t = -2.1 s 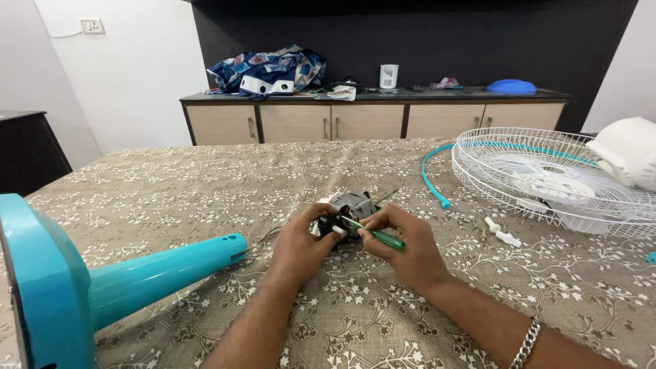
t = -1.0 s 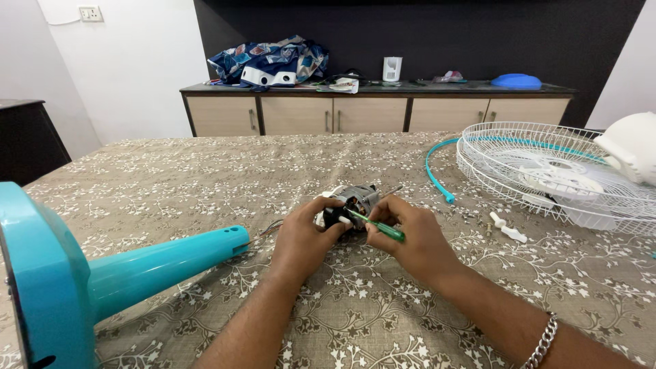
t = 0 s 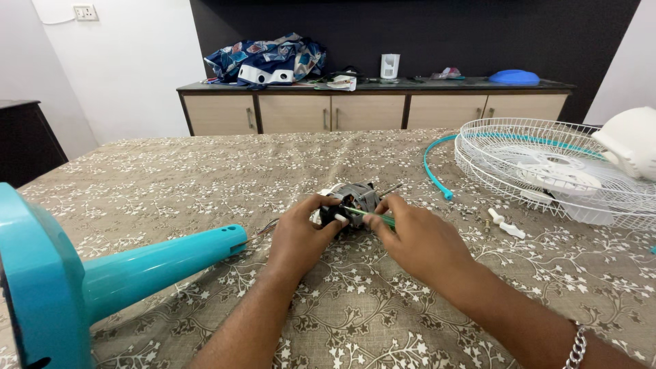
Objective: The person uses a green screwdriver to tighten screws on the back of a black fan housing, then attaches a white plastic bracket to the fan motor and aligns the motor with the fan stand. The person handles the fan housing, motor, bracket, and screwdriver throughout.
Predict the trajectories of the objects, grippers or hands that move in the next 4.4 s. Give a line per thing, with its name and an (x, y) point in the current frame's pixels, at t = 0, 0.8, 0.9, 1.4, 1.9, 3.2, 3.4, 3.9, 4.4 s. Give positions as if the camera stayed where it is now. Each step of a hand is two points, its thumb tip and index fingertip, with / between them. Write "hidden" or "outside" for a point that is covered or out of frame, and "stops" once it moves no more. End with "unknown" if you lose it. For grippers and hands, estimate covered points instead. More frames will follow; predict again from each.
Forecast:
green screwdriver: (373, 216) (365, 215) (367, 214) (365, 214) (365, 210) (358, 213) (359, 211) (360, 213) (354, 211)
right hand: (369, 222)/(388, 226) (373, 220)/(386, 229) (374, 216)/(386, 228) (370, 216)/(370, 234) (373, 216)/(382, 215) (364, 220)/(371, 212) (363, 216)/(372, 214) (361, 215)/(371, 216) (362, 213)/(370, 223)

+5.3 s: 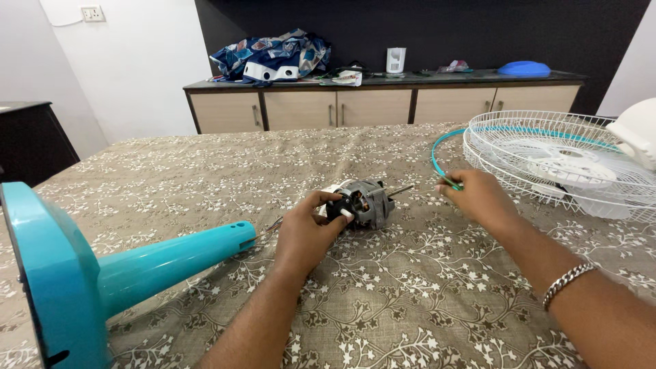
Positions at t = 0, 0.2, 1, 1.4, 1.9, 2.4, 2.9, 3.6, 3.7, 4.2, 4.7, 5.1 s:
green screwdriver: (452, 183) (454, 195) (454, 196) (459, 180) (370, 215) (369, 223) (369, 222) (370, 222) (369, 222) (372, 221) (393, 201) (375, 226)
left hand: (347, 221)/(335, 201) (340, 219)/(338, 191) (336, 220)/(335, 195) (337, 220)/(330, 199) (335, 217)/(343, 195) (342, 207)/(347, 200) (343, 208)/(348, 198) (344, 209)/(349, 199) (345, 209)/(348, 199) (342, 208)/(348, 196) (344, 238)/(345, 196) (343, 229)/(346, 195)
right hand: (436, 189)/(444, 189) (440, 200)/(446, 193) (450, 202)/(449, 203) (437, 178)/(431, 178) (353, 228)/(346, 228) (354, 231)/(347, 232) (354, 231)/(350, 232) (357, 232)/(354, 227) (357, 233)/(355, 229) (364, 227)/(366, 228) (383, 206)/(376, 175) (374, 236)/(367, 217)

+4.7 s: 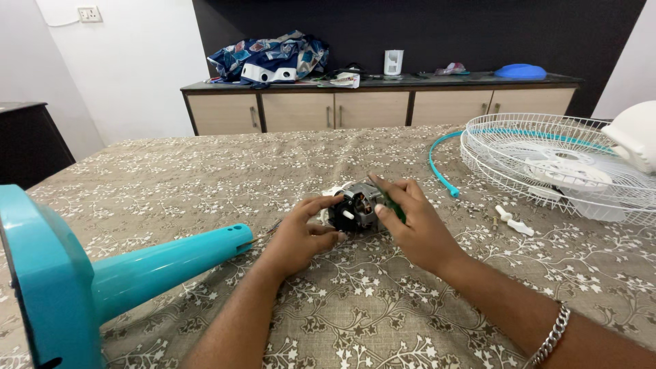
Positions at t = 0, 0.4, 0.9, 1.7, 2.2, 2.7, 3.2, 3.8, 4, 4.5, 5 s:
green screwdriver: (391, 203) (372, 228) (377, 244) (373, 242) (370, 242) (372, 241) (369, 247) (360, 241) (358, 243) (356, 240) (393, 243)
right hand: (380, 207)/(373, 177) (371, 238)/(364, 219) (370, 255)/(384, 244) (358, 250)/(376, 242) (373, 252)/(386, 244) (369, 247)/(385, 241) (365, 248)/(384, 247) (365, 246)/(379, 258) (363, 244)/(361, 260) (362, 247)/(372, 256) (381, 247)/(388, 241)

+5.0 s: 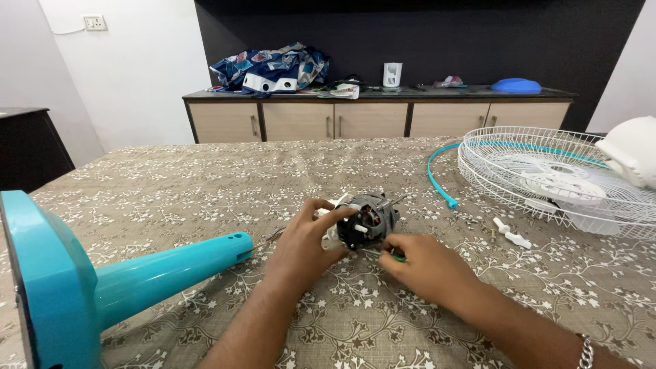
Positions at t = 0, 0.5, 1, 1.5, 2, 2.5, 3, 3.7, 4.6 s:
green screwdriver: (394, 254) (387, 252) (383, 260) (382, 256) (377, 253) (364, 251) (361, 252) (366, 256) (435, 244)
left hand: (349, 256)/(354, 206) (351, 255)/(346, 207) (348, 257)/(349, 206) (350, 252)/(348, 205) (348, 251)/(346, 206) (349, 252)/(348, 205) (350, 254)/(348, 206) (350, 254)/(350, 209) (338, 226)/(321, 204)
right hand: (382, 258)/(388, 252) (381, 259)/(385, 254) (374, 264)/(377, 256) (374, 261)/(376, 259) (372, 257)/(372, 252) (366, 254)/(370, 254) (366, 255)/(374, 256) (369, 252)/(366, 271) (501, 214)/(507, 215)

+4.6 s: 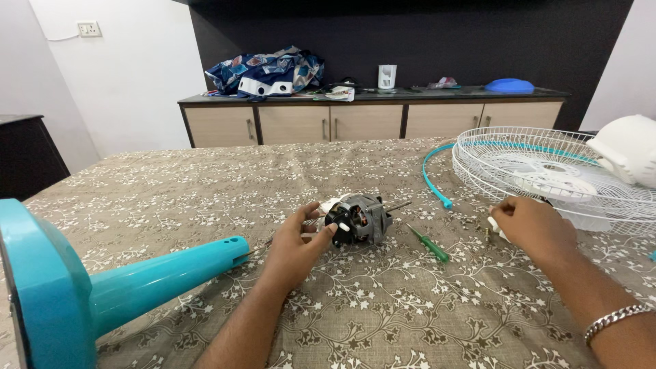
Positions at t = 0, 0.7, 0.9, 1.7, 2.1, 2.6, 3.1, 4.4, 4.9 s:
white plastic knob: (493, 223) (487, 219) (486, 217) (390, 237) (381, 228) stops
left hand: (333, 229)/(316, 208) (348, 242)/(334, 214) (348, 240)/(334, 214) (362, 246)/(345, 220) (367, 252)/(348, 216) (364, 247)/(357, 221) (365, 239)/(360, 227) stops
right hand: (495, 214)/(501, 215) (486, 226)/(494, 227) (487, 221)/(490, 221) (381, 242)/(382, 237) (389, 238)/(380, 214) (396, 234)/(391, 221) (394, 237)/(391, 224) (394, 236)/(389, 223) (393, 239)/(388, 219)

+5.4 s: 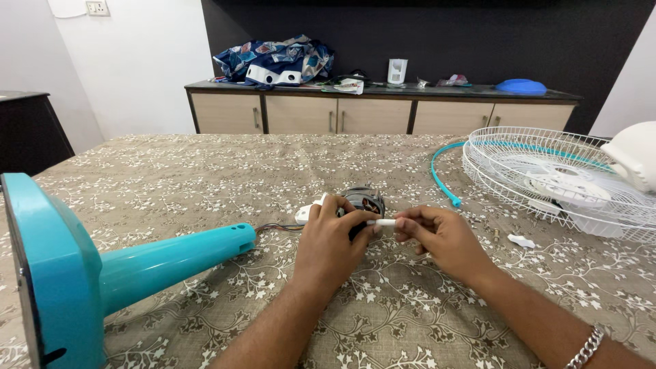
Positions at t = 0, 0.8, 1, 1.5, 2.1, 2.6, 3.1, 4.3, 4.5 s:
left hand: (376, 230)/(372, 217) (377, 232)/(371, 218) (379, 232)/(371, 218) (379, 246)/(351, 199) (379, 247)/(352, 209) (376, 246)/(350, 206) (373, 242)/(346, 204) (372, 244)/(352, 217) (374, 243)/(358, 212)
right hand: (404, 224)/(396, 223) (402, 226)/(396, 221) (400, 229)/(395, 222) (401, 236)/(398, 226) (401, 224)/(391, 220) (398, 231)/(394, 224) (400, 233)/(393, 208) (398, 225)/(393, 214) (396, 233)/(389, 221)

